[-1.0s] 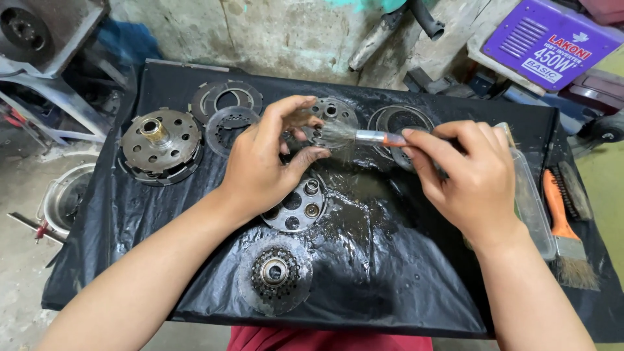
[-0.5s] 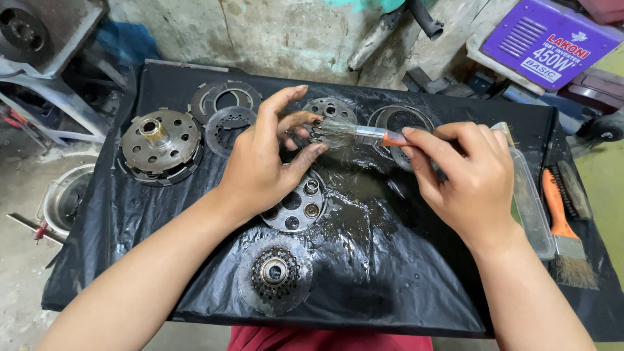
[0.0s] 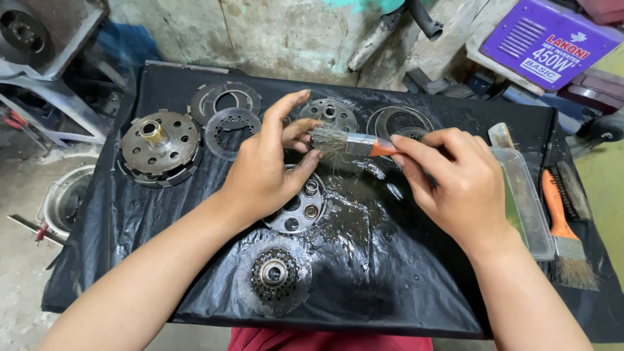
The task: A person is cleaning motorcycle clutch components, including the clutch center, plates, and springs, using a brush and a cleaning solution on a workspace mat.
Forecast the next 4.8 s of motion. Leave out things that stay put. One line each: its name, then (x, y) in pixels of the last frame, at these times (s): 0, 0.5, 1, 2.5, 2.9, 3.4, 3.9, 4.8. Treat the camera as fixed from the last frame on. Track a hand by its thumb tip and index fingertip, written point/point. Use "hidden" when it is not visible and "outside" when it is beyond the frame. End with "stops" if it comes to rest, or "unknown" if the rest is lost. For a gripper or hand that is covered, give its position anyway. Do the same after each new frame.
small paintbrush with orange handle: (365, 144) (370, 141) (366, 144) (371, 142) (374, 142) stops
left hand: (320, 156)/(302, 97) (323, 155)/(300, 95) (321, 157)/(305, 100) (328, 153)/(314, 122) (327, 152)/(312, 123) (324, 147)/(324, 113) (327, 156)/(316, 118) (324, 150)/(324, 117)
right hand: (399, 153)/(399, 138) (404, 146)/(407, 134) (403, 148)/(402, 139) (407, 149)/(408, 137) (414, 148)/(412, 138) (410, 151)/(411, 138) (416, 141)/(415, 133) (416, 145)/(413, 135)

